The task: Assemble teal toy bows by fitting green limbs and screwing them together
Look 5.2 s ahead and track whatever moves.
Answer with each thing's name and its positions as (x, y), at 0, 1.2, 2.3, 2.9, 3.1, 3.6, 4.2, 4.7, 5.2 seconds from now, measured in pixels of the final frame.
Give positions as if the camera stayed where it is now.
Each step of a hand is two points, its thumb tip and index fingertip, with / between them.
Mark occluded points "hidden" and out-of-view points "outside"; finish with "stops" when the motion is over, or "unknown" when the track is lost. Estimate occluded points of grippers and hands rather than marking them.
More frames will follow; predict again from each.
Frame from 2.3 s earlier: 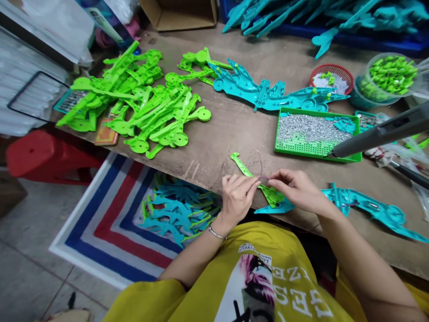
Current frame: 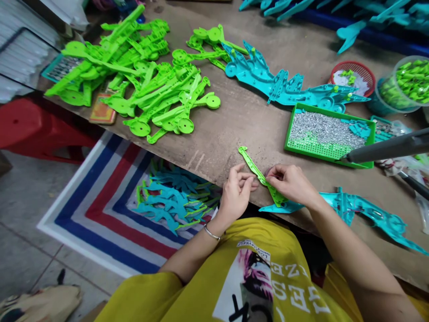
thin red and black wire: (260, 180) (270, 171) (270, 170) (264, 173) hidden hidden hidden hidden hidden
left hand: (254, 177)/(246, 166) (273, 183)/(264, 174) (273, 183)/(262, 168) (273, 182)/(262, 172) (273, 183)/(263, 171) (265, 175)/(256, 167) (265, 173)/(256, 167) (264, 173)/(255, 168) (262, 176)/(255, 168)
right hand: (270, 179)/(267, 183) (274, 183)/(268, 178) (275, 191)/(272, 188) (270, 170)/(265, 174) (260, 171)/(257, 175) (261, 170)/(253, 175) (260, 160)/(252, 164) (255, 163)/(247, 166) (256, 163)/(249, 163)

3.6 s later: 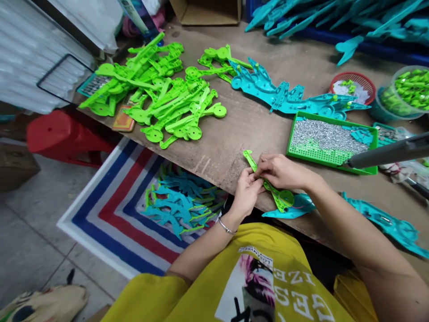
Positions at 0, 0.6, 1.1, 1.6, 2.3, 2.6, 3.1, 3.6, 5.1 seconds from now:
green bow limb half: (266, 183) (263, 181) (263, 181) (262, 180) stops
right hand: (263, 174)/(255, 179) (262, 165)/(255, 168) (258, 167)/(250, 170) (259, 167)/(252, 168) (259, 167)/(247, 166) (257, 166)/(246, 164) (258, 167)/(252, 154) (260, 171)/(256, 162) (262, 174)/(255, 166)

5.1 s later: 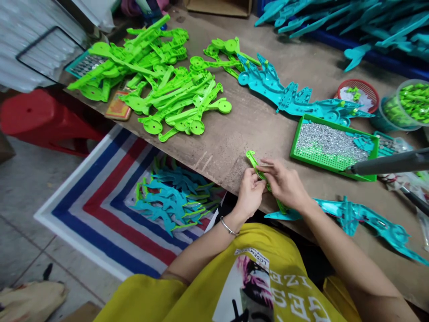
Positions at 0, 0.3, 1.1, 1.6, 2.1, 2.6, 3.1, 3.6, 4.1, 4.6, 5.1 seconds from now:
thin red and black wire: hidden (269, 184) (276, 188) (277, 190) (279, 189) (278, 189) (283, 190) (291, 194) (300, 196) (300, 196) (306, 198)
left hand: (269, 180)/(262, 173) (272, 179)/(261, 174) (279, 189)/(263, 172) (280, 190)/(264, 170) (281, 190)/(263, 169) (280, 190)/(260, 166) (279, 187)/(257, 158) (291, 213)/(301, 186) (296, 218)/(301, 199) (298, 215)/(298, 197) (298, 214)/(304, 196)
right hand: (266, 175)/(260, 167) (293, 183)/(286, 180) (285, 200)/(280, 199) (284, 199)/(281, 199) (288, 196)/(285, 198) (290, 207)/(279, 196) (297, 202)/(294, 202) (298, 198)/(294, 197) (307, 198)/(304, 200) (308, 201)/(302, 199) (315, 202)/(308, 198)

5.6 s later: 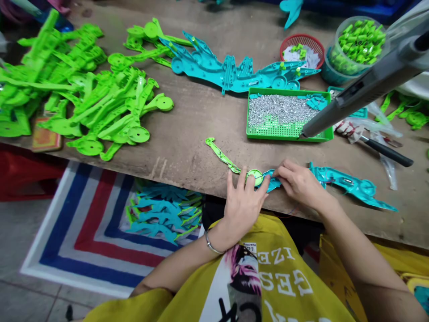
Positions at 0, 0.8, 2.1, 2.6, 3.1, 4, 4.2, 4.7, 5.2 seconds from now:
translucent plastic limb insert: hidden hidden (384, 130) (351, 159) (280, 218) (224, 167) (227, 168) (229, 169) (230, 171)
thin red and black wire: (271, 172) (287, 173) hidden hidden hidden hidden hidden hidden hidden
left hand: (265, 194)/(270, 176) (263, 193)/(269, 176) (260, 195)/(265, 173) (198, 170)/(196, 157) (271, 237)/(275, 218) (230, 172)/(209, 149) (232, 173)/(208, 151) (233, 174)/(212, 149) (235, 177)/(214, 149)
right hand: (279, 175)/(274, 179) (301, 174)/(293, 175) (391, 137)/(389, 131) unknown

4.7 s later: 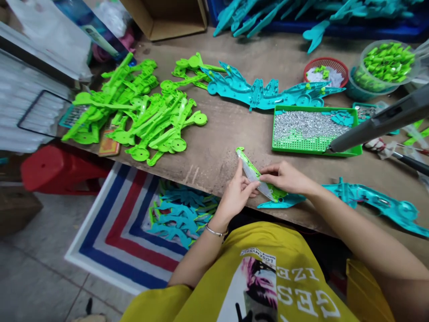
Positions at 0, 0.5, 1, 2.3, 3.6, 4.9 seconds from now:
green bow limb cover half: hidden hidden hidden hidden (170, 33) (255, 171)
left hand: (259, 183)/(239, 159) (261, 186)/(241, 159) (263, 186)/(238, 161) (245, 148)/(242, 153) (182, 58)/(176, 49) (238, 152)/(236, 142)
right hand: (261, 178)/(255, 180) (265, 175)/(254, 177) (266, 175)/(256, 179) (261, 195)/(254, 178) (276, 172)/(270, 162) (263, 183)/(260, 177)

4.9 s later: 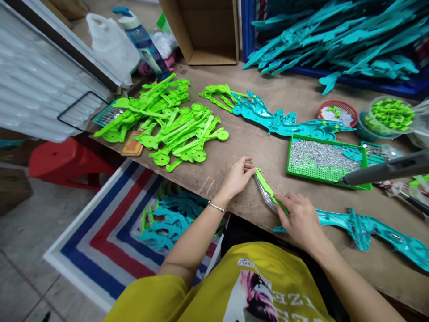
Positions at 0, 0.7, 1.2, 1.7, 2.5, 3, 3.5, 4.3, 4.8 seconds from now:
translucent plastic limb insert: (267, 199) (269, 204) (270, 206) (277, 205) (271, 189) (271, 190) (275, 190) (276, 186) (272, 186)
green bow limb cover half: (269, 191) (275, 201) (276, 201) (283, 203) (280, 190) (281, 189) (284, 191) (286, 187) (282, 188)
gray electric screwdriver: (389, 170) (389, 170) (389, 170) (389, 170) (389, 170) (389, 170) (389, 170) (412, 158) (388, 150)
left hand: (254, 170)/(253, 161) (255, 173)/(254, 163) (261, 168)/(257, 172) (269, 178)/(264, 176) (296, 198)/(283, 197) (310, 219)/(296, 203) (295, 190)/(276, 184) (295, 212)/(297, 201) (297, 217)/(309, 207)
right hand: (277, 204)/(273, 198) (262, 188)/(260, 177) (262, 189)/(260, 176) (264, 188)/(268, 187) (302, 211)/(295, 210) (299, 208)/(296, 208) (323, 193)/(314, 195) (357, 168)/(368, 151) (341, 146)/(341, 143)

